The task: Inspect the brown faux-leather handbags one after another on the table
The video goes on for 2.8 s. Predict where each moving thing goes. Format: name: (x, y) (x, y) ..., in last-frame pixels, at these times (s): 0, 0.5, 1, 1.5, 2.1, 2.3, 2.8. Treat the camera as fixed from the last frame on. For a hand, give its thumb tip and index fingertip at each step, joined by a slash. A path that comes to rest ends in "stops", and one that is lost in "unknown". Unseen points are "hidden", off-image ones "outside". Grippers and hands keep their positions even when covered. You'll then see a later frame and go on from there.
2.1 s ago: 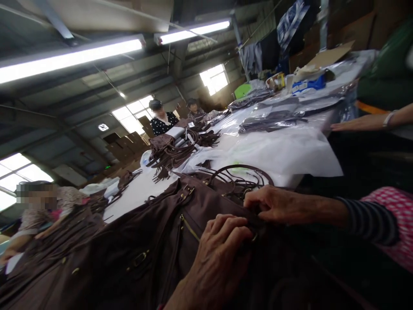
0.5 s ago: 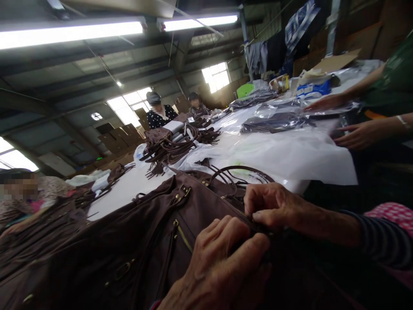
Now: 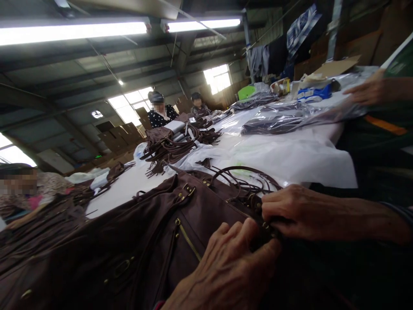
left hand: (266, 278)/(283, 252) (268, 271)/(272, 257) (283, 287)/(280, 255) (276, 278)/(272, 263) (292, 282)/(269, 256) (285, 254)/(278, 245) (291, 267)/(284, 261)
right hand: (276, 225)/(276, 231) (243, 203)/(243, 210) (252, 206)/(251, 214) (253, 207)/(252, 211) (251, 207)/(248, 210) (248, 208)/(242, 210) (255, 207)/(259, 218)

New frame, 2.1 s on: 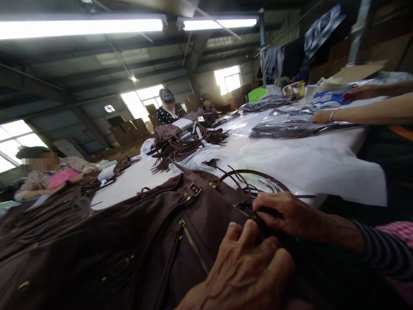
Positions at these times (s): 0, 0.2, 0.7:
left hand: outside/(282, 274) (302, 275)/(292, 263) (312, 295)/(302, 285)
right hand: (261, 215)/(257, 218) (259, 217)/(252, 218) (268, 216)/(270, 229)

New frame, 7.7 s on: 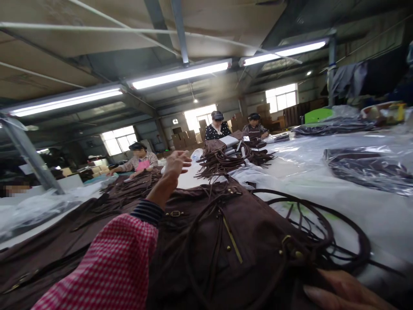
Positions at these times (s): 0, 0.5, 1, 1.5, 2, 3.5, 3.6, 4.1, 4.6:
brown faux-leather handbag with brass zipper: hidden (237, 243) (223, 239) (219, 237) (225, 234) (221, 216) (221, 217) (220, 222) (224, 221)
left hand: (192, 149)/(192, 154) (235, 183)/(233, 186) (168, 196)/(161, 188) (172, 180)/(171, 180) (185, 193)/(188, 193) (232, 157)/(235, 159) (219, 151)/(220, 148) (237, 166)/(234, 169) (238, 168)/(238, 166)

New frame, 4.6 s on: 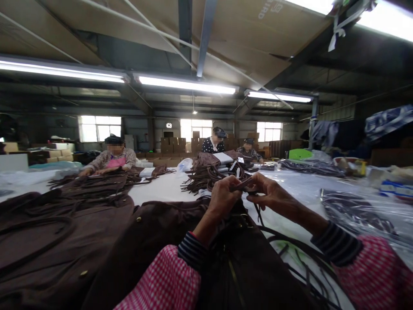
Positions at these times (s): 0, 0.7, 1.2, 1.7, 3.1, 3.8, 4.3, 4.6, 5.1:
left hand: (242, 193)/(242, 190) (238, 194)/(235, 192) (243, 187)/(235, 198) (239, 198)/(235, 196) (239, 194)/(238, 190) (240, 194)/(233, 194) (239, 191)/(232, 193) (228, 182)/(224, 185) (220, 180)/(216, 185)
right hand: (248, 197)/(248, 187) (242, 189)/(241, 187) (241, 195)/(239, 194) (243, 211)/(238, 200) (240, 185)/(241, 175) (243, 188)/(243, 178) (233, 153)/(238, 149) (229, 166)/(233, 158) (259, 172)/(263, 169)

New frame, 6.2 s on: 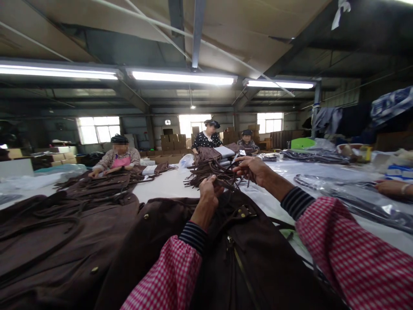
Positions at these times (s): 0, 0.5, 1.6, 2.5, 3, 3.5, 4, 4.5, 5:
brown faux-leather handbag with brass zipper: (221, 257) (224, 258) (218, 256) (216, 255) (211, 261) (218, 255) (219, 249) (219, 255) (213, 255)
left hand: (217, 175)/(214, 178) (215, 174)/(214, 176) (225, 175)/(223, 180) (235, 182)/(230, 190) (228, 182)/(225, 189) (229, 180)/(224, 183) (208, 172)/(213, 183) (209, 180)/(212, 187) (220, 180)/(218, 186)
right hand: (239, 165)/(233, 161) (237, 186)/(229, 181) (245, 186)/(246, 188) (246, 191)/(243, 194) unknown

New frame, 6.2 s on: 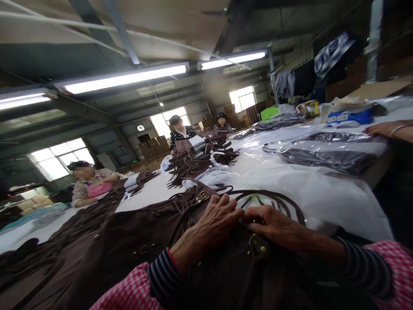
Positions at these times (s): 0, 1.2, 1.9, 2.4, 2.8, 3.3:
brown faux-leather handbag with brass zipper: (194, 260) (187, 265) (177, 273) (179, 268) (176, 260) (165, 264)
left hand: (235, 223)/(240, 221) (209, 233)/(206, 248) (185, 254)/(192, 269) (192, 236)/(195, 248) (184, 235)/(185, 242) (177, 235)/(180, 246)
right hand: (249, 228)/(243, 230) (239, 229)/(263, 240) (215, 233)/(213, 232) (203, 221)/(202, 221) (197, 219)/(200, 221) unknown

